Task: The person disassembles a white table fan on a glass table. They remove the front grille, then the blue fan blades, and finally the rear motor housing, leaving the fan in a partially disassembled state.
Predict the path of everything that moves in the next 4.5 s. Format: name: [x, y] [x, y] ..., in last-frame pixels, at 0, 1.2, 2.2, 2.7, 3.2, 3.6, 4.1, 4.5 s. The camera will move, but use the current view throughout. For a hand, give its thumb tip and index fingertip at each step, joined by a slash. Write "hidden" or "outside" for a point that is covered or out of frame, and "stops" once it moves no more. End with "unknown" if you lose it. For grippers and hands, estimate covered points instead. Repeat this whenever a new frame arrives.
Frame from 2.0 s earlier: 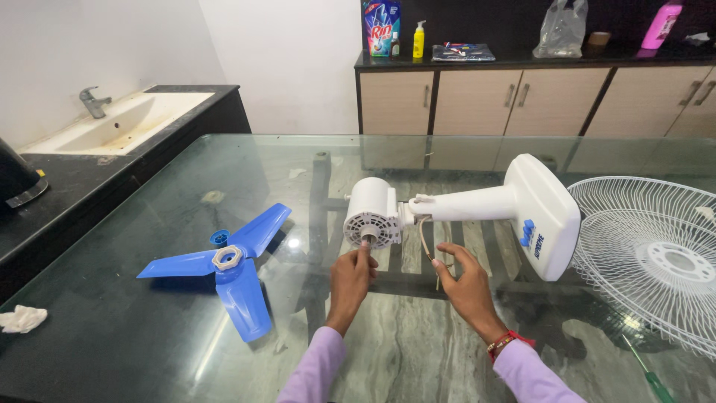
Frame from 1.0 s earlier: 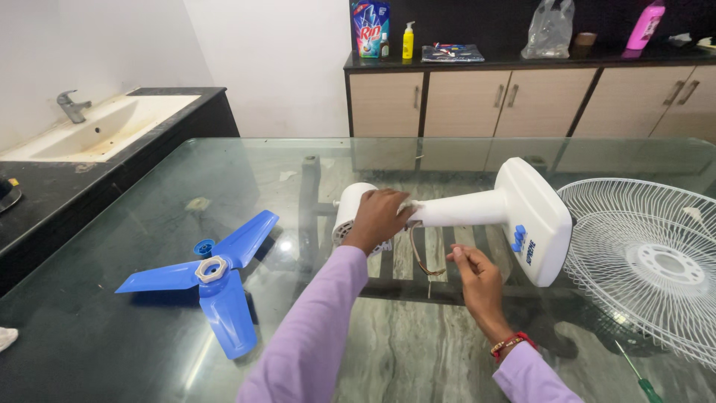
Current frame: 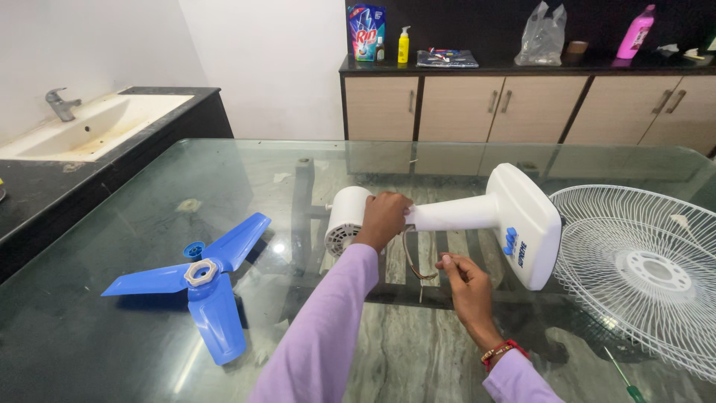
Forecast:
white wire fan grille: [650, 268] [650, 268] [650, 268] [650, 268] [650, 268] [650, 268] [656, 256] [678, 260]
white wire fan grille with ring hub: [657, 271] [657, 271] [657, 271] [657, 271] [657, 271] [657, 271] [657, 255] [681, 258]
left hand: [403, 212]/[410, 209] [296, 228]/[303, 240] [327, 245]/[323, 229] [320, 246]/[321, 235] [320, 245]/[319, 241] [318, 239]/[318, 239] stops
right hand: [446, 259]/[438, 265] [465, 251]/[457, 247] [393, 243]/[394, 201] [395, 247]/[394, 210] [466, 244]/[471, 213] [578, 276]/[596, 252] [582, 286]/[597, 285] [609, 289]/[625, 293]

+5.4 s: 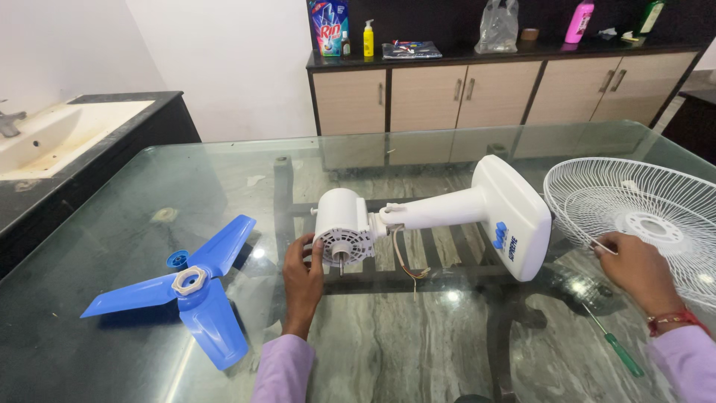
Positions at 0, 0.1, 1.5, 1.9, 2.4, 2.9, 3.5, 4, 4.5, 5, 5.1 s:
white wire fan grille with ring hub: [650, 227] [652, 226] [627, 220] [622, 218] stops
left hand: [319, 241]/[314, 235] [319, 241]/[314, 235] [319, 242]/[314, 235] [319, 241]/[314, 236] [321, 243]/[312, 234] [317, 242]/[308, 234] [329, 247]/[302, 228] [336, 246]/[309, 218] [341, 244]/[322, 216] stops
right hand: [597, 250]/[599, 245] [601, 246]/[608, 247] [590, 251]/[600, 251] [587, 247]/[598, 242] [576, 247]/[585, 252] [574, 237]/[595, 230] [456, 267]/[454, 252] [430, 274]/[426, 259] [430, 250]/[439, 210] [420, 269]/[425, 235] [422, 270]/[427, 237]

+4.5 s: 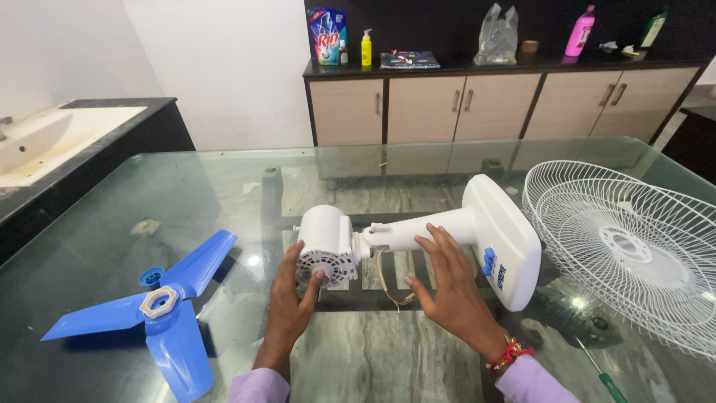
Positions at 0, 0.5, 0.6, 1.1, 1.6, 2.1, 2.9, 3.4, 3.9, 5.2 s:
white table fan body: [423, 232] [423, 232] [423, 232] [423, 232] [421, 239] [424, 243] [416, 250] stops
blue three-blade fan propeller: [160, 308] [160, 308] [160, 308] [160, 308] [160, 308] [160, 308] [153, 312] [166, 304] [186, 293] [166, 307]
left hand: [318, 271]/[298, 241] [316, 272]/[297, 242] [317, 273]/[296, 243] [339, 283]/[292, 246] [332, 284]/[297, 247] [336, 287]/[297, 249] [201, 314]/[157, 293] [212, 316]/[179, 291] [236, 298]/[196, 280] [223, 305]/[179, 293]
right hand: [411, 281]/[420, 238] [401, 300]/[407, 263] [403, 301]/[408, 266] [430, 280]/[440, 248] [498, 253]/[524, 220] [501, 256]/[538, 223] [386, 307]/[386, 278] [382, 311]/[383, 282] stops

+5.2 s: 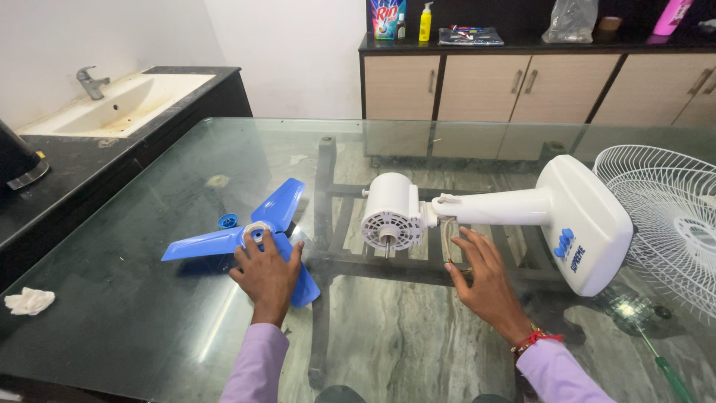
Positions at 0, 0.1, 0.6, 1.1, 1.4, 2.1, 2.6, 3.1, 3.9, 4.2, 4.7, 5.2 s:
white table fan body: [492, 208] [492, 208] [492, 208] [492, 208] [492, 208] [492, 208] [495, 208] [501, 213] [500, 220] [495, 219] [496, 207] [498, 201]
left hand: [301, 246]/[264, 231] [301, 245]/[264, 231] [314, 233]/[275, 218] [396, 212]/[358, 187] [403, 220]/[373, 194] [377, 214]/[359, 198] [386, 219]/[372, 196] [396, 215]/[374, 204] [398, 218]/[372, 213] [395, 217]/[369, 212] [397, 206]/[368, 206] [389, 178]/[382, 174]
right hand: [449, 268]/[454, 239] [448, 268]/[454, 239] [462, 258]/[469, 228] [485, 248]/[494, 221] [498, 243]/[512, 218] [478, 214]/[490, 188] [450, 240]/[451, 192] [473, 231]/[452, 200] [464, 237]/[450, 214] [473, 243]/[466, 213] [468, 227]/[465, 196] [468, 216]/[466, 188]

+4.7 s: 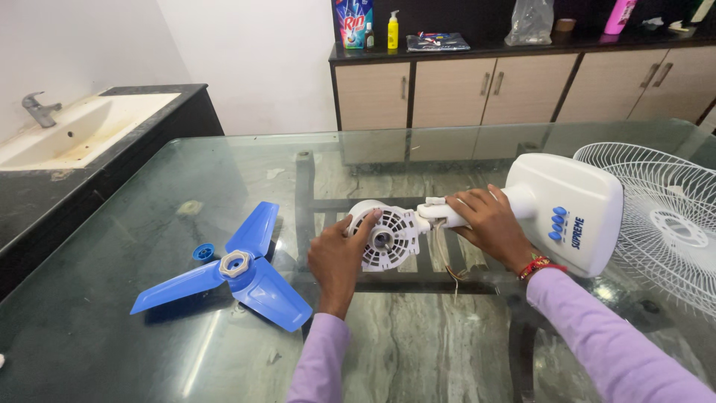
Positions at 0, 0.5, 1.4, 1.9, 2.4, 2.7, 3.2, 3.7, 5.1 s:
white table fan body: [479, 208] [480, 201] [473, 199] [479, 199] [478, 197] [477, 198] [474, 198] stops
green-handled screwdriver: [656, 346] [656, 346] [656, 346] [656, 346] [656, 346] [628, 334] [505, 301] [459, 238] [435, 214]
left hand: [379, 214]/[350, 216] [370, 186]/[363, 182] [372, 192]/[369, 191] [374, 198]/[370, 194] [374, 203]/[370, 197] [374, 204]/[369, 196] [371, 206]/[366, 195] [371, 210]/[365, 198] [365, 195]/[359, 192]
right hand: [453, 229]/[448, 198] [452, 218]/[448, 190] [450, 264]/[462, 219] [567, 273]/[570, 249] [610, 334]/[639, 299] [622, 337]/[638, 332] [518, 285]/[509, 279] [471, 226]/[461, 222] [447, 218]/[433, 189]

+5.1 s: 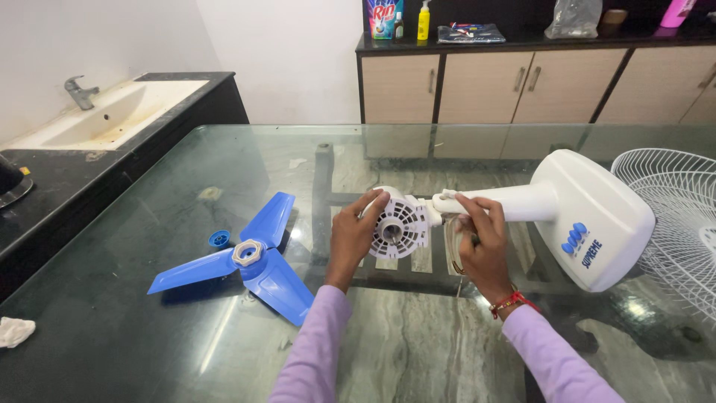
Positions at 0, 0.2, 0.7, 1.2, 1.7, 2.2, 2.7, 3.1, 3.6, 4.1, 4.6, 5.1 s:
white table fan body: [498, 204] [497, 199] [496, 198] [509, 209] [514, 221] [520, 218] [509, 213] [515, 212] [507, 211] [511, 213] stops
green-handled screwdriver: [463, 227] [445, 216] [421, 234] [439, 260] [453, 266] [452, 274] [548, 238] [484, 202] [436, 206] [435, 205] [461, 203] [462, 210]
left hand: [384, 197]/[378, 192] [385, 181]/[378, 182] [389, 175]/[381, 184] [372, 200]/[370, 188] [410, 295]/[391, 195] [415, 274]/[396, 197] [415, 270]/[393, 193] [423, 278]/[397, 196] [420, 272]/[391, 200] [420, 274]/[382, 194] stops
right hand: [468, 225]/[456, 194] [421, 221]/[429, 172] [400, 250]/[400, 176] [413, 268]/[408, 197] [418, 275]/[411, 202] [433, 277]/[419, 212] [534, 227]/[538, 213] [497, 232]/[486, 198] [454, 219]/[441, 201] [441, 216]/[433, 198] [463, 221]/[455, 204] [451, 226]/[453, 219]

